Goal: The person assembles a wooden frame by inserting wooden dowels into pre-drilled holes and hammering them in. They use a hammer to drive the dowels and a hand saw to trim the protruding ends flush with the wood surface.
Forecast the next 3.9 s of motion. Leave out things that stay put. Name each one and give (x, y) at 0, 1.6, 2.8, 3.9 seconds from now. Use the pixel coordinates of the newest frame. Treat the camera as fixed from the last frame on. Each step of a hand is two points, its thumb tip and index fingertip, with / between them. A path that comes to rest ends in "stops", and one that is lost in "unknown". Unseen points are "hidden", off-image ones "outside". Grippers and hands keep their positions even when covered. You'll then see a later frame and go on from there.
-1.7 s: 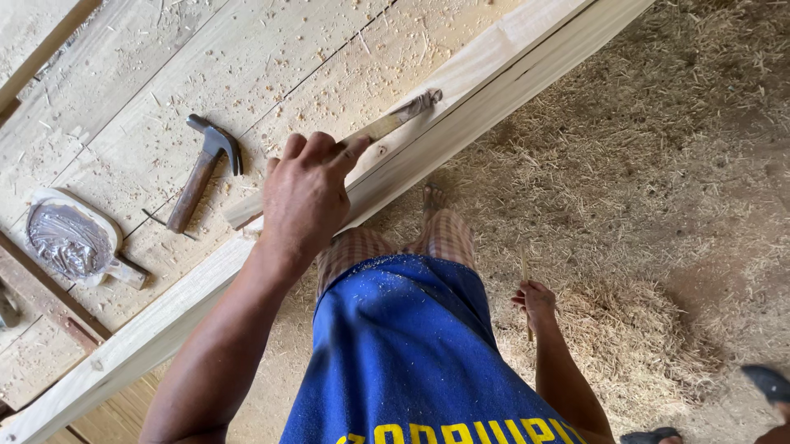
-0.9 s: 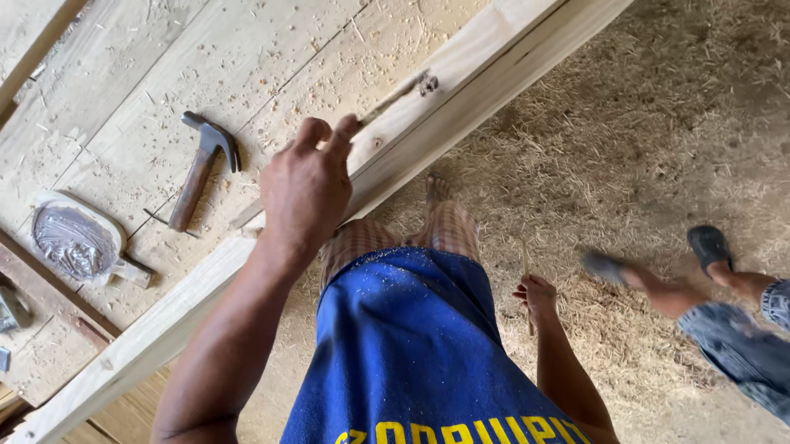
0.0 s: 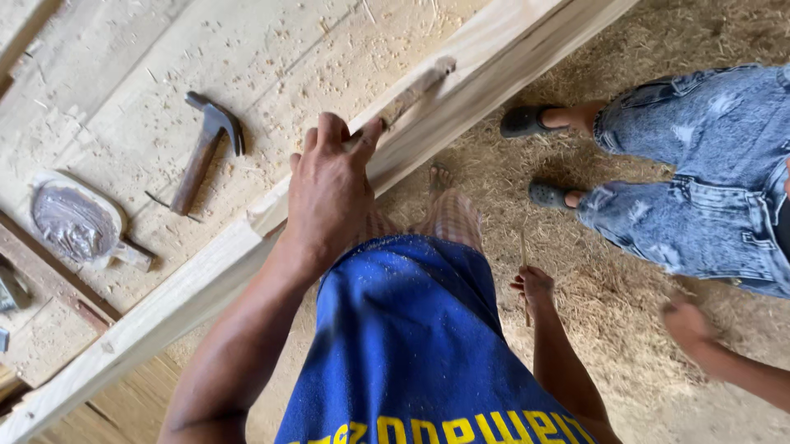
flat wooden glue stick: (352, 143) (249, 132) (16, 315) hidden
claw hammer with wooden handle: (204, 150) (204, 150) (204, 150) (108, 182)
long wooden dowel: (525, 276) hidden (357, 191) (306, 24)
left hand: (352, 176)/(376, 126) (267, 148)/(277, 114) (119, 184)/(117, 183) (120, 183)/(127, 170)
right hand: (519, 264)/(516, 265) (511, 235)/(509, 233) (452, 198)/(486, 191) (441, 5)/outside

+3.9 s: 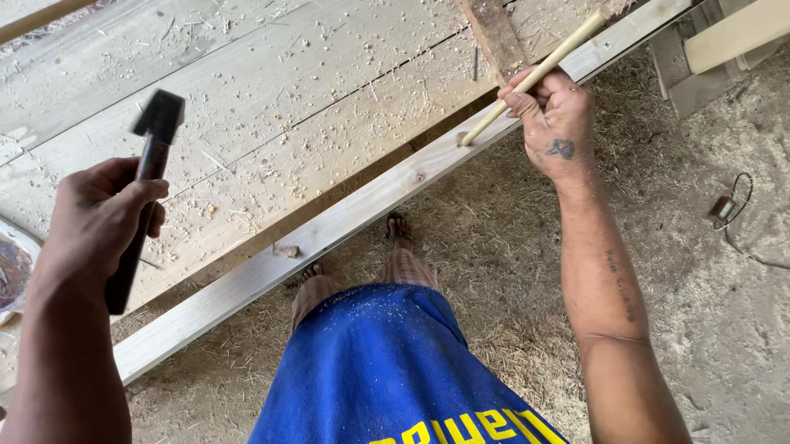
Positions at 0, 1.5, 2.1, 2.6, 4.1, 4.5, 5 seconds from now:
claw hammer with wooden handle: (144, 187) (607, 73) (587, 102) (482, 166) (485, 129) (491, 114) (473, 350)
long wooden dowel: (533, 79) (524, 104) (533, 122) stops
left hand: (161, 190)/(161, 179) (596, 127)/(602, 5) (602, 152)/(587, 54) (565, 188)/(560, 93) (494, 194)/(473, 179) (521, 196)/(496, 204) (534, 214)/(507, 202)
right hand: (509, 89)/(511, 85) (482, 117)/(493, 104) (556, 82)/(556, 59) (549, 85)/(559, 65) (546, 83)/(552, 62) (551, 87)/(557, 69) (539, 97)/(557, 67)

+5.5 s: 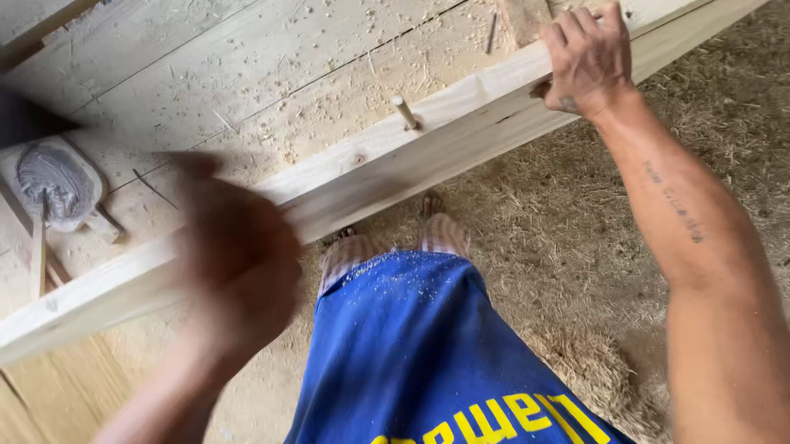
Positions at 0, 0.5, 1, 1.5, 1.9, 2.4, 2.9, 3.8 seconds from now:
claw hammer with wooden handle: (111, 154) (123, 160) (157, 190) (251, 220) (250, 269) (377, 178) (285, 112) hidden
left hand: (296, 220)/(287, 201) (243, 201)/(212, 163) (217, 227)/(189, 196) (282, 253)/(272, 246) (364, 211)/(349, 189) (384, 204)/(367, 185) (264, 130)/(275, 102) (361, 270)/(355, 271)
right hand: (545, 77)/(560, 48) (560, 76)/(561, 47) (541, 73)/(557, 55) (550, 77)/(566, 66) (559, 71)/(571, 60) (542, 82)/(568, 64) (551, 167)/(596, 125) (356, 346)/(390, 345)

